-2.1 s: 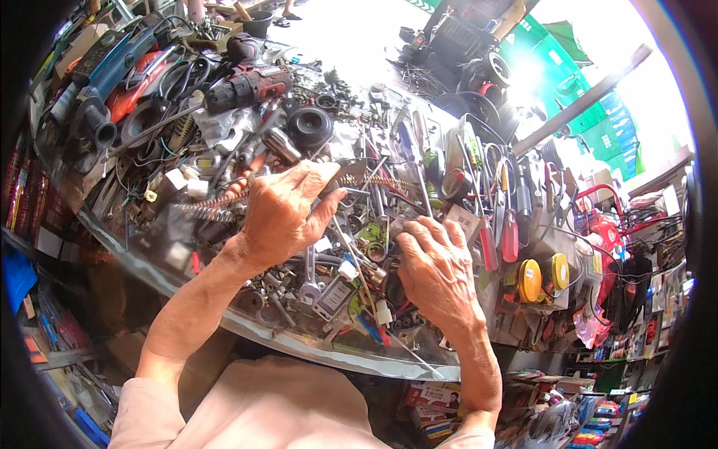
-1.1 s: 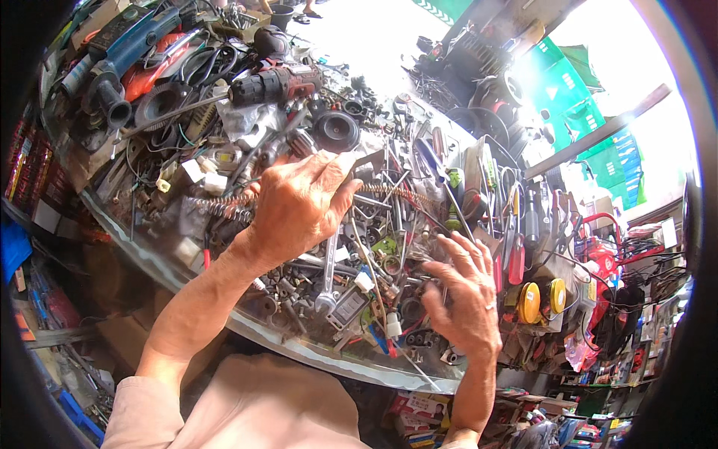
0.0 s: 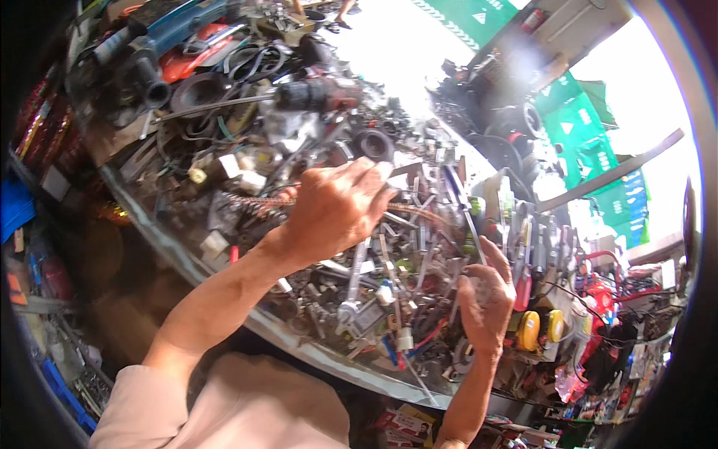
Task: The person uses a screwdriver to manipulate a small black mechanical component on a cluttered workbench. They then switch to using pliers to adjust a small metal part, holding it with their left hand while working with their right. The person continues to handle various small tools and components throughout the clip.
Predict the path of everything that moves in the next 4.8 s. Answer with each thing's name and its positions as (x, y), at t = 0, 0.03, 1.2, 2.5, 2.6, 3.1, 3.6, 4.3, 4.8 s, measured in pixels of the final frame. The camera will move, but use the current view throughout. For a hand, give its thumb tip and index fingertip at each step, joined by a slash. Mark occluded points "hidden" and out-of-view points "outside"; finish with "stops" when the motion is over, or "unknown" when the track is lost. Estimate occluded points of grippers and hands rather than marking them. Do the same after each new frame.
black lock cylinder with metal tab: (395, 172) (394, 169) (368, 140) (230, 222) (233, 221) (240, 225) (418, 263) (408, 280) (407, 263)
black-headed keys: hidden hidden hidden hidden hidden hidden (457, 284) (434, 283) (437, 291)
silver open-end wrench: hidden hidden (389, 247) (390, 243) (390, 242) (386, 232) stops
left hand: (386, 194)/(388, 169) (386, 192)/(386, 166) (370, 161)/(363, 136) (235, 231)/(218, 211) (237, 230)/(219, 210) (245, 232)/(231, 211) (418, 246)/(422, 249) (406, 261)/(414, 267) (395, 244)/(410, 249)
right hand: (466, 282)/(469, 271) (464, 283)/(468, 270) (396, 306)/(382, 287) (373, 300)/(368, 273) (371, 303)/(368, 278) (434, 285)/(432, 273) (479, 277)/(472, 268) (448, 285)/(444, 273) (439, 293)/(451, 286)

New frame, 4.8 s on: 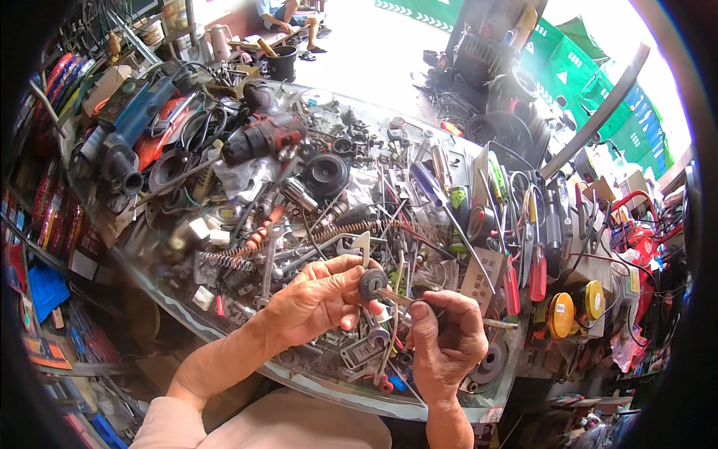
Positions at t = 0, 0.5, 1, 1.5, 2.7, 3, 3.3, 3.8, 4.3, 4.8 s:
black lock cylinder with metal tab: (372, 283) (370, 288) (369, 289) (366, 288) (365, 287) (365, 291) (363, 287) (361, 286) (352, 295) (354, 302)
black-headed keys: (413, 306) (408, 309) (409, 309) (411, 305) (404, 311) (406, 314) (404, 315) (403, 310) (395, 320) (396, 321)
left hand: (352, 267)/(375, 267) (363, 280)/(375, 274) (363, 287)/(377, 274) (364, 284)/(371, 277) (368, 291)/(369, 274) (366, 293)/(370, 276) (371, 301)/(376, 279) (370, 304)/(373, 277) (374, 310)/(377, 286) (372, 328)/(376, 295)
right hand: (415, 308)/(430, 297) (405, 310)/(419, 301) (408, 312)/(424, 304) (404, 310)/(419, 294) (395, 315)/(406, 303) (395, 318)/(404, 308) (392, 318)/(403, 306) (390, 314)/(394, 310) (377, 323)/(392, 314) (379, 326)/(393, 327)

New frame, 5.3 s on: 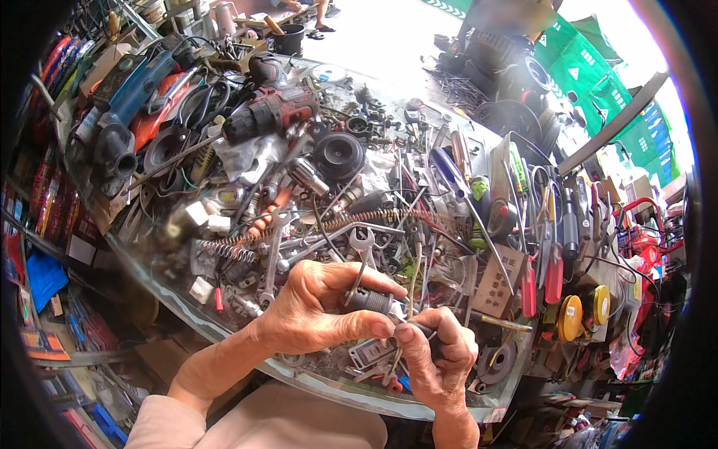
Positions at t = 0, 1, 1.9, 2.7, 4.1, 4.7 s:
black lock cylinder with metal tab: (369, 301) (373, 301) (335, 244) (368, 273) (372, 280) (387, 307)
black-headed keys: (415, 326) (415, 332) (433, 317) (461, 298) (439, 315) (435, 322)
left hand: (391, 325)/(397, 289) (392, 326)/(401, 286) (317, 220)/(348, 227) (357, 267)/(374, 255) (360, 265)/(389, 267) (396, 319)/(415, 294)
right hand: (393, 331)/(409, 330) (391, 336)/(405, 334) (415, 315)/(418, 304) (450, 301)/(463, 289) (441, 317)/(450, 314) (430, 322)/(439, 309)

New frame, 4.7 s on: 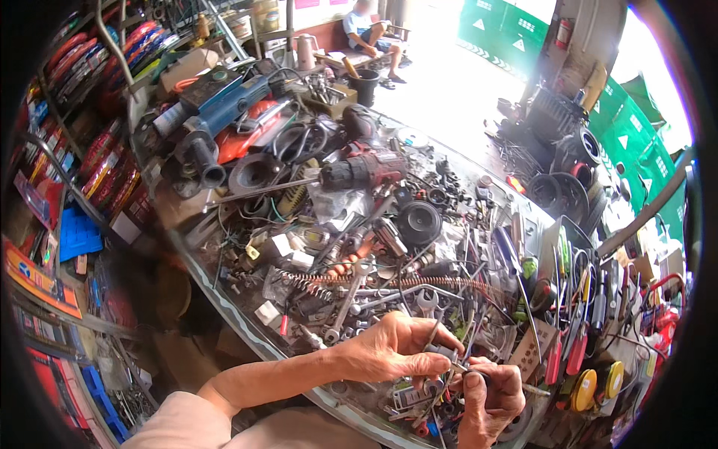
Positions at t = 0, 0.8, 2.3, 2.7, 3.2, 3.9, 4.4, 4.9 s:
black lock cylinder with metal tab: (440, 356) (441, 357) (427, 336) (426, 344) (426, 342) (428, 342) (432, 327) (431, 330)
black-headed keys: (473, 374) (471, 374) (457, 375) (449, 375) (449, 374) (448, 374) (454, 362) (458, 364)
left hand: (448, 365)/(463, 349) (450, 383)/(460, 355) (431, 354)/(450, 331) (429, 375)/(449, 341) (425, 371)/(446, 338) (428, 360)/(446, 330) (429, 337)/(438, 318) (431, 344)/(439, 324)
right hand: (470, 373)/(479, 364) (471, 369)/(465, 376) (449, 375)/(455, 377) (461, 372)/(440, 388) (454, 374)/(440, 385) (457, 373)/(439, 385) (461, 366)/(458, 366) (462, 367)/(465, 369)

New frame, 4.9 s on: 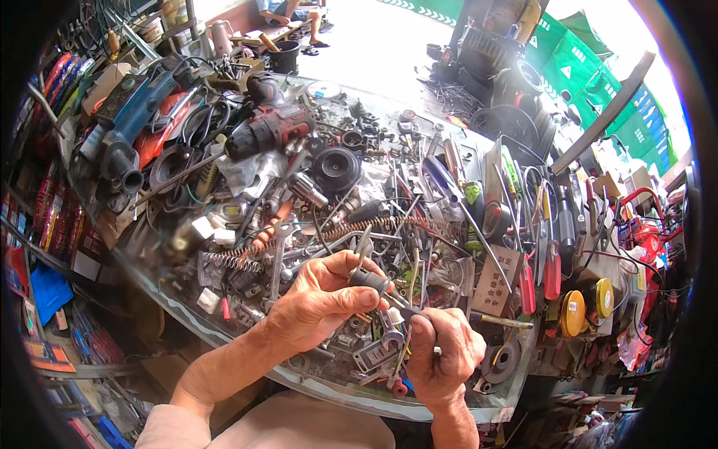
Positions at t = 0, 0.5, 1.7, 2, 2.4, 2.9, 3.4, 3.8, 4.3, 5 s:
black-headed keys: (411, 314) (411, 317) (408, 319) (402, 326) (407, 324) (406, 325) (404, 313) (415, 312) (416, 311) (410, 316)
left hand: (370, 297)/(378, 273) (374, 302)/(382, 274) (368, 299)/(375, 271) (369, 302)/(377, 274) (374, 317)/(379, 275) (373, 309)/(378, 277) (363, 278)/(376, 267) (368, 276)/(378, 280) (376, 291)/(386, 279) (373, 295)/(381, 273)
right hand: (414, 316)/(422, 318) (415, 317)/(418, 322) (398, 325)/(405, 329) (388, 326)/(403, 321) (399, 329)/(387, 340) (389, 329)/(388, 332) (413, 318)/(393, 322) (434, 313)/(411, 326) (433, 313)/(412, 326) (406, 320)/(404, 327)

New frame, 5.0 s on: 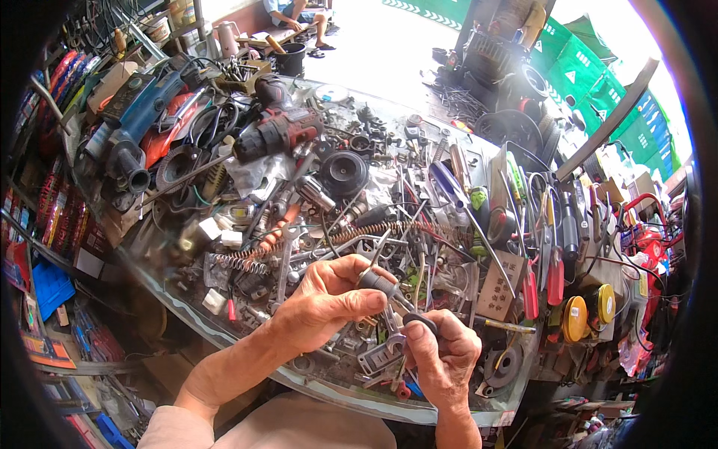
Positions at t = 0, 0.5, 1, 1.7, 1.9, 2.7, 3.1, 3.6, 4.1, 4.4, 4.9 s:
left hand: (380, 298)/(389, 277) (386, 313)/(392, 282) (384, 314)/(392, 282) (379, 289)/(397, 265) (377, 289)/(398, 260) (373, 285)/(394, 268) (373, 279)/(393, 269) (370, 283)/(390, 273) (368, 280)/(389, 269) (370, 283)/(389, 271) (370, 288)/(390, 273)
right hand: (412, 324)/(409, 330) (434, 317)/(412, 334) (424, 321)/(413, 337) (417, 323)/(432, 304) (413, 323)/(427, 305) (423, 313)/(401, 333) (418, 319)/(401, 328) (425, 318)/(398, 343) (413, 324)/(401, 331) (427, 317)/(399, 339) (424, 320)/(405, 338)

